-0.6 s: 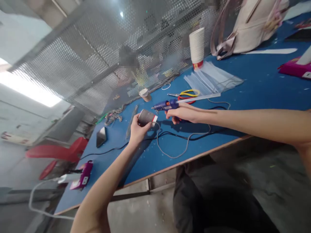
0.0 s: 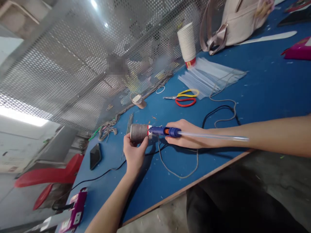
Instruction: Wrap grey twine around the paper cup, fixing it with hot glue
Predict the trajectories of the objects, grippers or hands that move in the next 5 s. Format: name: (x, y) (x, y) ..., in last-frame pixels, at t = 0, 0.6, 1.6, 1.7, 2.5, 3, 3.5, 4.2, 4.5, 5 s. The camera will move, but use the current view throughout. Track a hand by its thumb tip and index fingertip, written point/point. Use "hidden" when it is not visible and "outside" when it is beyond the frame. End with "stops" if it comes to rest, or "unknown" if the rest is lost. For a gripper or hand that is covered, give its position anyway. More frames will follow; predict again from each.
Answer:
blue hot glue gun: (165, 131) (165, 137) (166, 140) (167, 140) (168, 136) (169, 133) (169, 132) (170, 136) (170, 138) (170, 130)
left hand: (147, 137)/(136, 135) (146, 139)/(135, 138) (147, 140)/(136, 139) (147, 140)/(136, 138) (148, 142)/(136, 140) (148, 143)/(136, 140) (148, 143)/(136, 140) (147, 143)/(136, 140) (148, 143)/(137, 140) (146, 142)/(134, 139)
right hand: (166, 139)/(171, 139) (166, 144)/(170, 143) (170, 147)/(174, 143) (171, 148)/(175, 144) (171, 144)/(175, 142) (171, 140)/(179, 139) (172, 138)/(180, 139) (173, 141)/(181, 140) (174, 145)/(179, 143) (173, 136)/(178, 135)

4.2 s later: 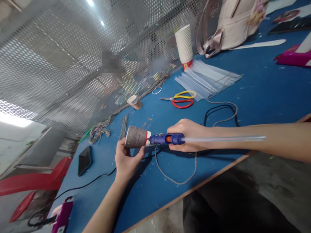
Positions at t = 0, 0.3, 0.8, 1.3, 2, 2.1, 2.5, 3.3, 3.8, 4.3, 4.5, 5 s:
blue hot glue gun: (167, 138) (167, 141) (167, 132) (169, 125) (175, 118) stops
grey twine strand: (179, 183) (179, 183) (179, 183) (179, 183) (188, 171) (189, 175) (182, 172) (183, 173) (184, 172) stops
left hand: (143, 146)/(130, 143) (143, 146)/(131, 143) (141, 145)/(128, 141) (138, 145)/(126, 143) (140, 147)/(127, 144) (140, 147)/(129, 144) (145, 149)/(134, 145) (146, 148)/(135, 146) (145, 148)/(134, 148) stops
right hand: (170, 145)/(178, 143) (171, 148)/(176, 146) (171, 139)/(175, 137) (179, 119)/(174, 121) (152, 150)/(150, 143) (151, 148)/(149, 147) (149, 145)/(152, 146) (150, 143)/(152, 145) (150, 141)/(152, 143) (150, 139)/(152, 140) stops

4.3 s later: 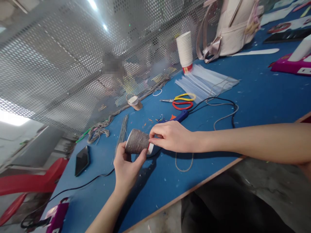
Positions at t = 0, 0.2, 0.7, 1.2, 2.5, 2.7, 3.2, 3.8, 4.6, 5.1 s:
twine-wrapped paper cup: (138, 142) (139, 142) (139, 142) (140, 144) (147, 133) (148, 132) (148, 139) (133, 135) stops
blue hot glue gun: (176, 118) (176, 118) (176, 118) (176, 118) (176, 118) (176, 118) (176, 118) (176, 118) (169, 125) (170, 99)
grey twine strand: (184, 171) (184, 170) (184, 170) (184, 170) (186, 167) (186, 167) (186, 167) (149, 152) (211, 121) (211, 121)
left hand: (145, 148)/(133, 148) (145, 149)/(133, 148) (144, 149)/(132, 148) (131, 150)/(130, 151) (134, 141)/(134, 141) (137, 144)/(137, 155) (152, 150)/(140, 136) (139, 142)/(128, 142) (133, 142)/(130, 136) (141, 143)/(131, 139)
right hand: (151, 139)/(152, 140) (150, 139)/(152, 140) (151, 139)/(152, 140) (148, 139)/(150, 141) (153, 149)/(146, 119) (152, 148)/(147, 119) (153, 151)/(141, 125) (158, 165)/(161, 165) (180, 123)/(171, 124) (174, 106)/(171, 101)

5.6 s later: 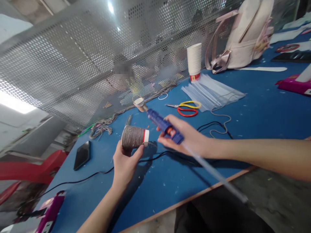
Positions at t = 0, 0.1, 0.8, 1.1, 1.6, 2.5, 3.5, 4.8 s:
blue hot glue gun: (164, 126) (158, 142) (170, 133) (168, 148) (166, 150) (168, 151) (168, 151) (172, 143)
left hand: (144, 144)/(135, 140) (145, 145)/(136, 140) (142, 143)/(133, 139) (143, 144)/(134, 141) (144, 145)/(136, 142) (144, 146)/(137, 142) (144, 147)/(137, 142) (144, 152)/(138, 144)
right hand: (162, 139)/(163, 131) (158, 151)/(158, 143) (166, 145)/(169, 141) (171, 155)/(173, 153) (170, 157)/(172, 155) (173, 156)/(176, 154) (173, 157)/(178, 154) (173, 151)/(180, 151)

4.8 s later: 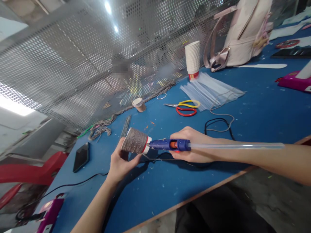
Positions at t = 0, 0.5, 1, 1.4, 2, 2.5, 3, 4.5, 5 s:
blue hot glue gun: (170, 144) (171, 139) (171, 137) (171, 135) (171, 137) (164, 125) (158, 126) (165, 122) (165, 122)
grey twine strand: (165, 160) (165, 160) (165, 160) (165, 160) (165, 160) (165, 160) (165, 160) (212, 126) (211, 126)
left hand: (143, 153)/(136, 145) (143, 155)/(135, 147) (142, 157)/(130, 146) (141, 156)/(130, 147) (142, 155)/(131, 146) (139, 154)/(132, 145) (139, 148)/(132, 143) (149, 151)/(145, 146) (149, 152)/(145, 146)
right hand: (171, 152)/(178, 152) (172, 150)/(179, 150) (172, 148)/(180, 147) (172, 146)/(182, 144) (172, 146)/(178, 146) (173, 125)/(168, 124) (163, 128)/(155, 127) (151, 147)/(156, 148) (152, 146)/(154, 148)

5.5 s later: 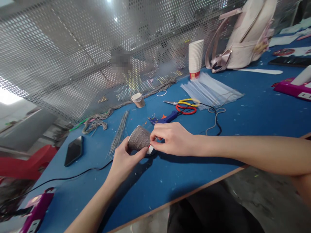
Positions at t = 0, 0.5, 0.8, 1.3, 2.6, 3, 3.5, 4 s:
twine-wrapped paper cup: (140, 139) (140, 139) (139, 140) (138, 139) (136, 140) (134, 142) (138, 140) (143, 131)
grey twine strand: (214, 123) (214, 123) (214, 123) (215, 123) (214, 124) (184, 150) (212, 127) (212, 127)
left hand: (147, 147)/(142, 143) (147, 147)/(142, 143) (146, 146)/(141, 144) (144, 147)/(139, 144) (143, 149)/(134, 140) (136, 151)/(129, 139) (130, 144)/(132, 134) (141, 143)/(133, 129)
right hand: (152, 141)/(153, 143) (153, 139)/(154, 142) (153, 139)/(154, 142) (152, 140)/(154, 142) (152, 138)/(153, 140) (148, 140)/(147, 136) (148, 157)/(142, 131) (150, 145)/(145, 123)

